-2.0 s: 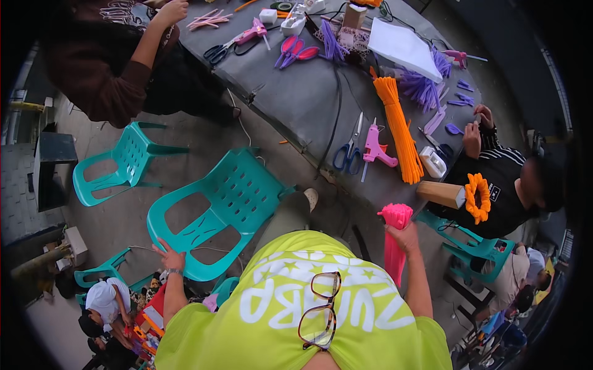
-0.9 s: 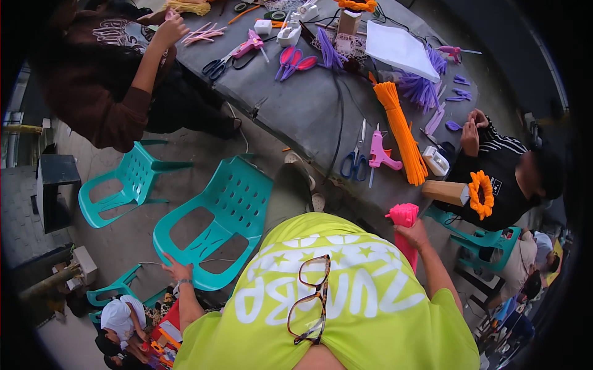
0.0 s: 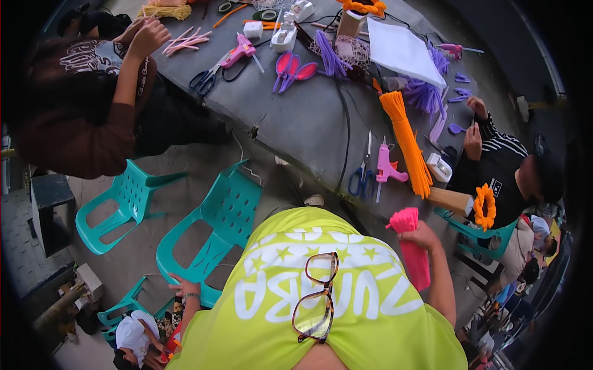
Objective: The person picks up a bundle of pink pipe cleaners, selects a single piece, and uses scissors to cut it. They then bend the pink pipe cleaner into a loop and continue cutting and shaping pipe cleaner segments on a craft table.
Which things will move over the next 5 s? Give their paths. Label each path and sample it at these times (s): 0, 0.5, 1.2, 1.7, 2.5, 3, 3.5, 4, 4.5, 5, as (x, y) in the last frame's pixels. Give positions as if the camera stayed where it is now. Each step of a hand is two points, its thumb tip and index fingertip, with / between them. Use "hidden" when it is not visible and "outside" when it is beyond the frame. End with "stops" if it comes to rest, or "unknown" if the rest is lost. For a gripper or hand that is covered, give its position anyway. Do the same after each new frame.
large bundle of pink pipe cleaners: (412, 248) (333, 150) (282, 137) (284, 136) (293, 130) (283, 122) (283, 114) (273, 107) (269, 103) (267, 106)
left hand: (197, 285)/(167, 275) (186, 281)/(172, 273) (260, 139)/(277, 106) (279, 105)/(281, 92) (272, 84)/(271, 72) (236, 52)/(242, 53) (210, 62)/(253, 53) (270, 97)/(283, 92) (274, 97)/(281, 88) (275, 98)/(280, 87)
right hand: (401, 237)/(402, 231) (303, 133)/(305, 118) (262, 140)/(261, 130) (273, 154)/(272, 142) (304, 170)/(310, 143) (308, 176)/(306, 150) (312, 167)/(307, 143) (294, 167)/(293, 143) (299, 162)/(303, 134) (308, 131)/(311, 122)

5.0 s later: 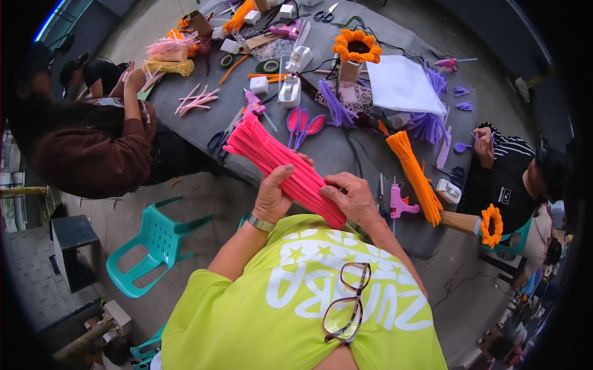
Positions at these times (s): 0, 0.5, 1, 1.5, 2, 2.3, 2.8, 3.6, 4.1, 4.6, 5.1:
large bundle of pink pipe cleaners: (285, 172) (279, 172) (262, 178) (273, 179) (298, 221) (311, 206) (313, 200) (280, 173) (304, 176) (311, 177) (272, 165)
small bunch of pink pipe cleaners: hidden hidden hidden hidden hidden hidden hidden (356, 228) (354, 228) (362, 227) (457, 204)
left hand: (292, 167)/(294, 152) (279, 165)/(284, 151) (243, 165)/(257, 156) (254, 169)/(269, 156) (233, 238)/(276, 219) (298, 228)/(314, 214) (310, 227)/(312, 216) (279, 209)/(286, 190) (298, 216)/(307, 196) (303, 215)/(310, 198) (275, 194)/(283, 177)
right hand: (324, 190)/(326, 180) (323, 189)/(323, 186) (323, 204)/(325, 195) (336, 188)/(334, 186) (375, 170)/(370, 170) (359, 172)/(362, 167) (368, 166)/(364, 165) (360, 141)/(359, 142) (356, 143)/(353, 145) (371, 145)/(369, 151) (511, 159)/(505, 160)

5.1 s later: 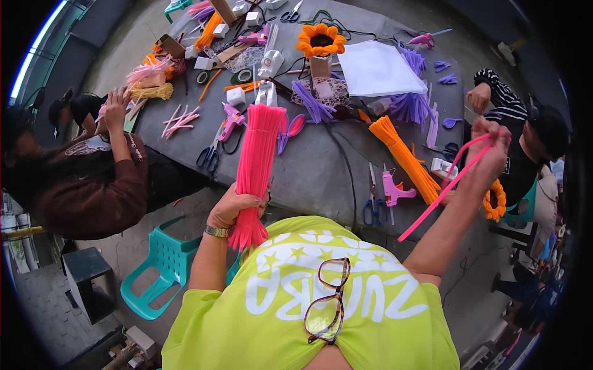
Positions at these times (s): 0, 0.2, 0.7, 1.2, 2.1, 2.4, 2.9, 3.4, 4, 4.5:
large bundle of pink pipe cleaners: (255, 173) (273, 165) (288, 168) (291, 170) (276, 166) (286, 171) (289, 173) (294, 173) (290, 169) (279, 164)
small bunch of pink pipe cleaners: (451, 182) (365, 175) (332, 176) (333, 177) (348, 174) (335, 175) (339, 181) (336, 178) (328, 169) (341, 163)
left hand: (261, 201)/(268, 183) (277, 202)/(287, 182) (291, 209)/(298, 189) (293, 209)/(296, 187) (277, 207)/(293, 186) (285, 216)/(300, 192) (290, 215)/(299, 193) (292, 214)/(303, 194) (291, 208)/(302, 189) (282, 206)/(298, 181)
right hand: (502, 125)/(496, 128) (397, 108)/(387, 115) (330, 130)/(328, 132) (337, 128)/(331, 129) (352, 123)/(351, 131) (327, 131)/(322, 130) (334, 131)/(328, 127) (343, 131)/(337, 133) (342, 138)/(333, 127) (361, 122)/(355, 116)

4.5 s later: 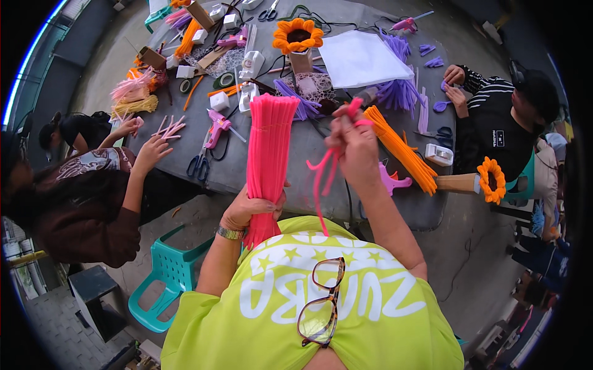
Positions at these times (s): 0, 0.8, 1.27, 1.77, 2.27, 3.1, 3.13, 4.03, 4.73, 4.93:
large bundle of pink pipe cleaners: (267, 166) (270, 171) (276, 170) (280, 170) (279, 169) (281, 166) (281, 166) (283, 168) stops
small bunch of pink pipe cleaners: (329, 159) (321, 172) (325, 167) (327, 165) (327, 164) (323, 161) (323, 161) (320, 163) (322, 161) (328, 160)
left hand: (274, 209)/(288, 182) (270, 217)/(290, 190) (276, 215)/(296, 188) (279, 215)/(296, 191) (276, 216)/(296, 191) (277, 212)/(298, 190) (277, 211)/(298, 190) (288, 210)/(295, 188) (283, 210)/(290, 190) (285, 211)/(292, 192)
right hand: (345, 115)/(339, 110) (309, 126)/(309, 121) (314, 120)/(314, 117) (313, 123)/(313, 116) (323, 123)/(323, 122) (322, 122)/(318, 121) (322, 122)/(318, 121) (319, 123)/(313, 124) (327, 121)/(320, 121) (333, 118)/(326, 120)

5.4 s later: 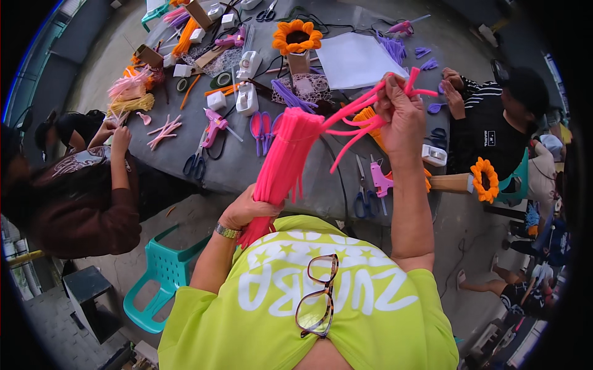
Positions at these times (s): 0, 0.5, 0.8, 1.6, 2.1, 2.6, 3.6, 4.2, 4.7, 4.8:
large bundle of pink pipe cleaners: (282, 170) (253, 187) (197, 168) (336, 85) (341, 78) stops
small bunch of pink pipe cleaners: (371, 111) (443, 110) (457, 197) (433, 226) (425, 243) (413, 208) (324, 172) (303, 197) (353, 149) (354, 147)
left hand: (279, 211)/(285, 196) (251, 220)/(256, 205) (218, 187)/(215, 175) (347, 103)/(327, 76) (351, 90)/(331, 71) (397, 189)/(404, 152) (317, 182)/(321, 182) (275, 191)/(275, 191) (310, 154)/(312, 148) (319, 151)/(322, 145)
right hand: (394, 78)/(387, 75) (509, 94)/(504, 87) (521, 177)/(514, 177) (474, 213)/(471, 209) (455, 234)/(449, 233) (428, 196)/(424, 194) (339, 180)/(353, 150) (328, 207)/(335, 201) (379, 157)/(382, 153) (378, 153)/(380, 150)

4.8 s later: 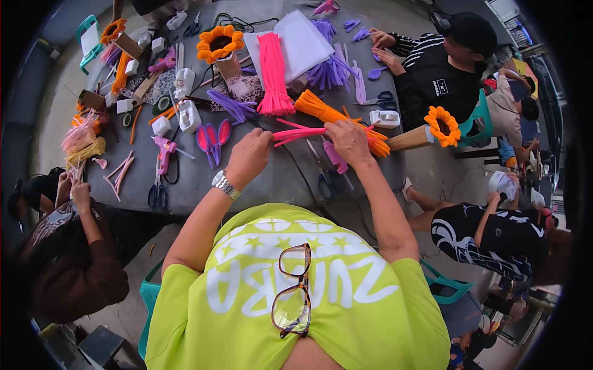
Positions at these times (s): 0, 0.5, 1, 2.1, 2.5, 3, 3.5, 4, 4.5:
small bunch of pink pipe cleaners: (301, 133) (307, 128) (321, 132) (314, 133) stops
single pink pipe cleaner: hidden hidden (307, 120) (275, 147) (273, 148) (277, 149) (287, 146) (293, 148) (288, 166)
left hand: (268, 147)/(269, 141) (286, 135)/(290, 126) (293, 130)/(292, 123) (272, 183)/(278, 179) (276, 191)/(280, 183) (281, 194)/(285, 189) (280, 193)/(286, 185) (285, 185)/(294, 180) (282, 186)/(284, 184)
right hand: (327, 132)/(329, 128) (324, 128)/(323, 125) (328, 118)/(330, 114) (285, 160)/(285, 156) (282, 163)/(282, 159) (281, 160)/(280, 159) (303, 142)/(290, 139) (310, 142)/(287, 135) (306, 138)/(298, 136)

